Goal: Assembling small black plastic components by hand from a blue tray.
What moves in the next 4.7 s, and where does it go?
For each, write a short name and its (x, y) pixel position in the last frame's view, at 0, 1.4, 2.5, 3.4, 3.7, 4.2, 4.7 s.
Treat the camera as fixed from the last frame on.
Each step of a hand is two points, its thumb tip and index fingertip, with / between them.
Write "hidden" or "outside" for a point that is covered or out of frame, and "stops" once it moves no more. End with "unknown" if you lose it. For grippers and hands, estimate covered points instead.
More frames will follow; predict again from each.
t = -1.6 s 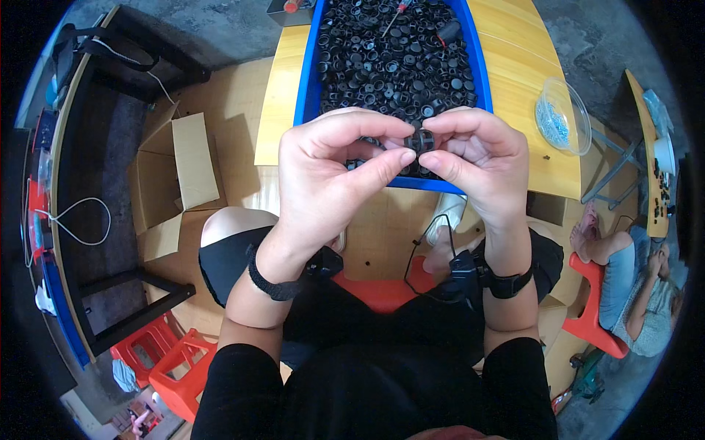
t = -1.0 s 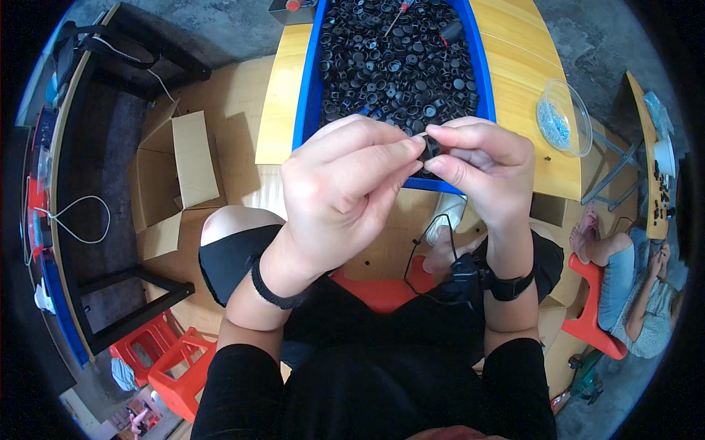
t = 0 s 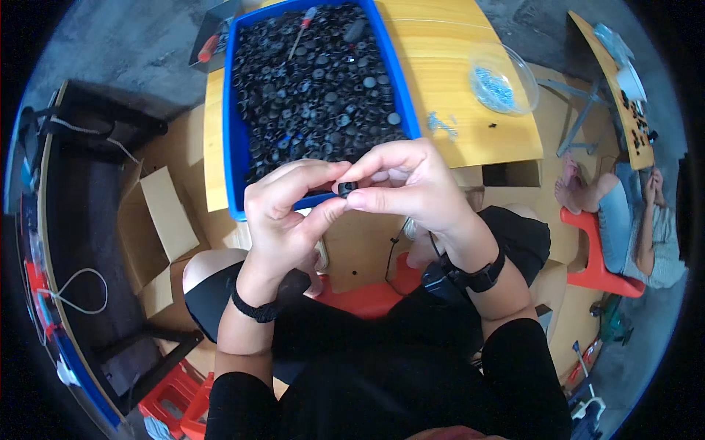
left hand: (355, 205)/(348, 171) (337, 169)/(339, 154) (283, 179)/(274, 162) (319, 196)/(312, 154) (323, 197)/(311, 149) (321, 192)/(310, 152) (326, 187)/(318, 146)
right hand: (354, 200)/(346, 182) (456, 120)/(458, 120) (393, 108)/(394, 106) (355, 127)/(362, 123) (353, 124)/(360, 122) (353, 122)/(359, 119) (361, 116)/(368, 115)

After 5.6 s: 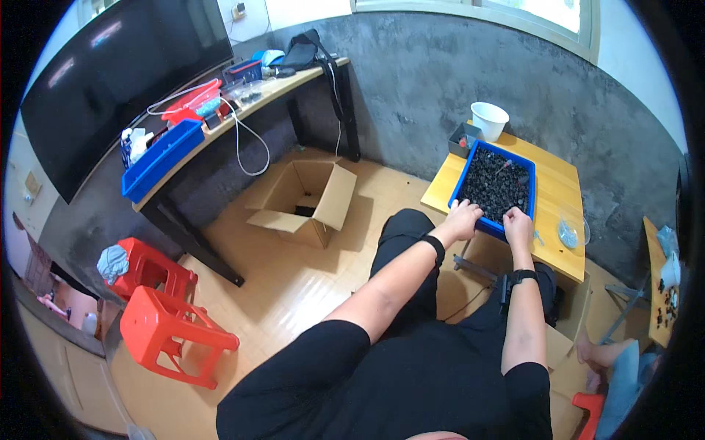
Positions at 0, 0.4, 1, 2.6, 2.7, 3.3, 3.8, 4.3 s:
left hand: (470, 231)/(479, 217) (471, 229)/(479, 217) (472, 229)/(480, 216) (468, 232)/(478, 214) (469, 232)/(479, 214) (474, 224)/(480, 216) (472, 231)/(478, 221) (456, 267)/(466, 255)
right hand: (505, 215)/(508, 218) (506, 215)/(508, 217) (506, 214)/(509, 216) (504, 214)/(506, 216) (504, 214)/(506, 217) (505, 214)/(508, 216) (507, 221)/(510, 223) (501, 262)/(504, 261)

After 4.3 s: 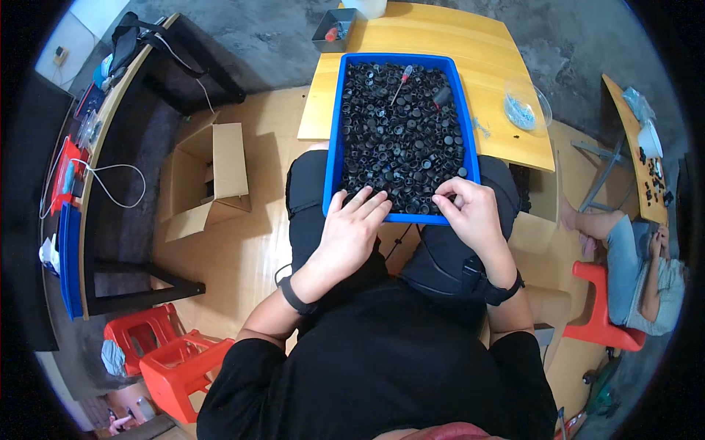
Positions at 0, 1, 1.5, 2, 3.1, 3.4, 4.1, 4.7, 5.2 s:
small metal spring: hidden (450, 196) (443, 188) (399, 251) (354, 227) (344, 222) (372, 250) hidden hidden
small black plastic plunger: hidden hidden (390, 165) (393, 252) (373, 247) (339, 224) (362, 253) (370, 257) hidden
round black plastic housing: hidden hidden hidden hidden hidden hidden (391, 244) (380, 255) (377, 256)
left hand: (378, 220)/(386, 200) (369, 162)/(369, 158) (387, 173)/(392, 154) (399, 268)/(394, 240) (371, 255)/(370, 239) (337, 234)/(332, 215) (361, 265)/(358, 242) (365, 272)/(360, 254) (366, 273)/(361, 259)
right hand: (441, 196)/(445, 194) (456, 193)/(457, 190) (446, 188)/(446, 182) (405, 251)/(411, 243) (383, 251)/(382, 243) (389, 189)/(392, 179) (399, 254)/(388, 227) (389, 263)/(379, 233) (386, 265)/(378, 236)

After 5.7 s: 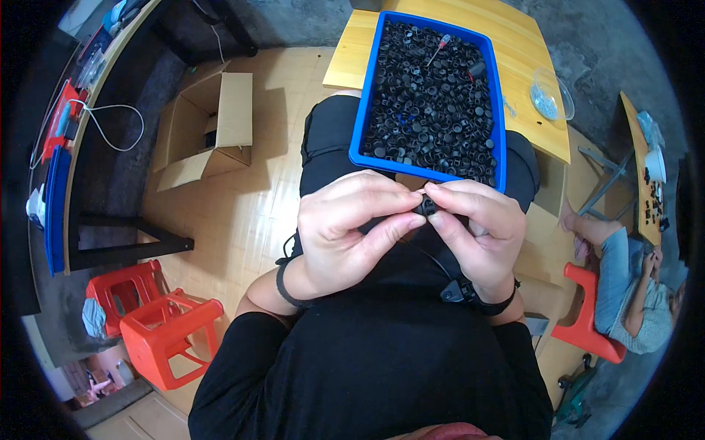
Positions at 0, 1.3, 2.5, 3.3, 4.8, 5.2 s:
small metal spring: hidden hidden (510, 148) (485, 155) (391, 183) (374, 173)
small black plastic plunger: hidden hidden hidden hidden (387, 182) (368, 172)
left hand: (416, 216)/(413, 197) (418, 209)/(421, 195) (410, 128)/(410, 117) (421, 129)/(420, 130) (378, 181)/(384, 170) (355, 170)/(366, 160)
right hand: (430, 215)/(431, 190) (550, 128)/(553, 125) (514, 151)/(516, 145) (490, 160)/(491, 152) (415, 141)/(418, 145) (408, 137)/(410, 127)

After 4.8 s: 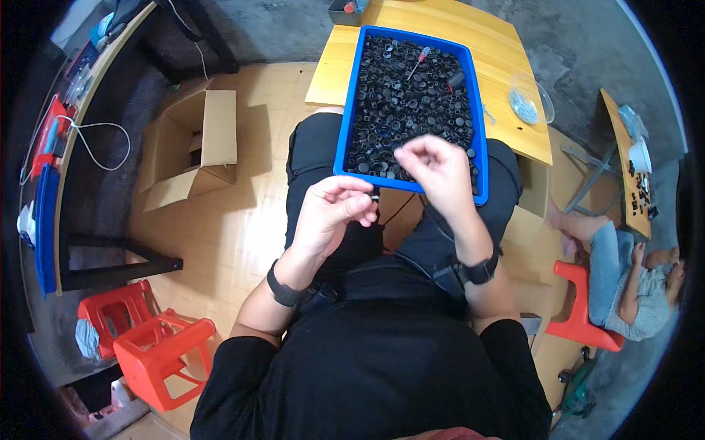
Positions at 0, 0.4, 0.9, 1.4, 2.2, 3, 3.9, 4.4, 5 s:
small metal spring: (376, 198) (358, 189) (355, 186) (372, 193) hidden hidden hidden hidden hidden
small black plastic plunger: (371, 197) (352, 188) (351, 185) (366, 192) (402, 222) hidden hidden hidden hidden
round black plastic housing: hidden hidden hidden (389, 184) (414, 222) (408, 225) (413, 234) (411, 248) hidden
left hand: (363, 197)/(368, 186) (340, 187)/(350, 177) (340, 185)/(348, 173) (357, 196)/(366, 178) (396, 236)/(395, 212) (402, 244)/(396, 224) (409, 250)/(399, 232) (417, 261)/(422, 219) (416, 220)/(419, 207)
right hand: (397, 156)/(400, 159) (390, 151)/(392, 141) (385, 160)/(386, 155) (393, 191)/(392, 183) (414, 234)/(417, 210) (414, 238)/(415, 211) (417, 242)/(419, 227) (424, 256)/(417, 239) (560, 163)/(565, 161)

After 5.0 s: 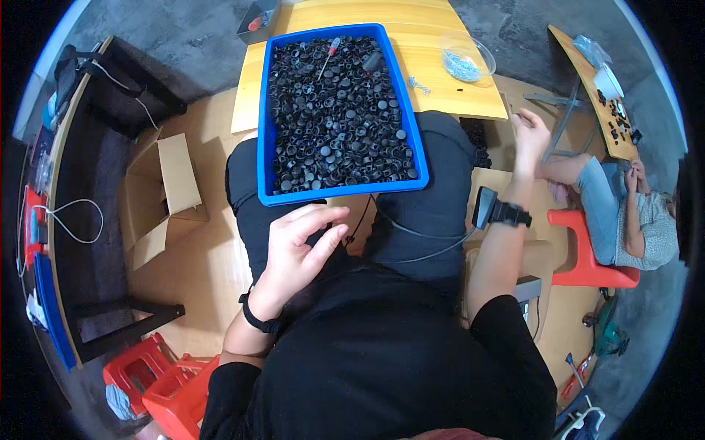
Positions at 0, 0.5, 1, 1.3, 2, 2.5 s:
left hand: (345, 226)/(346, 212) (335, 225)/(334, 214) (315, 221)/(317, 211) (404, 225)/(403, 204) (418, 192)/(433, 181) (461, 278)/(466, 280)
right hand: (515, 114)/(521, 109) (426, 94)/(430, 90) (450, 76)/(450, 71) (423, 203)/(426, 195) (524, 124)/(517, 121) (583, 97)/(574, 95)

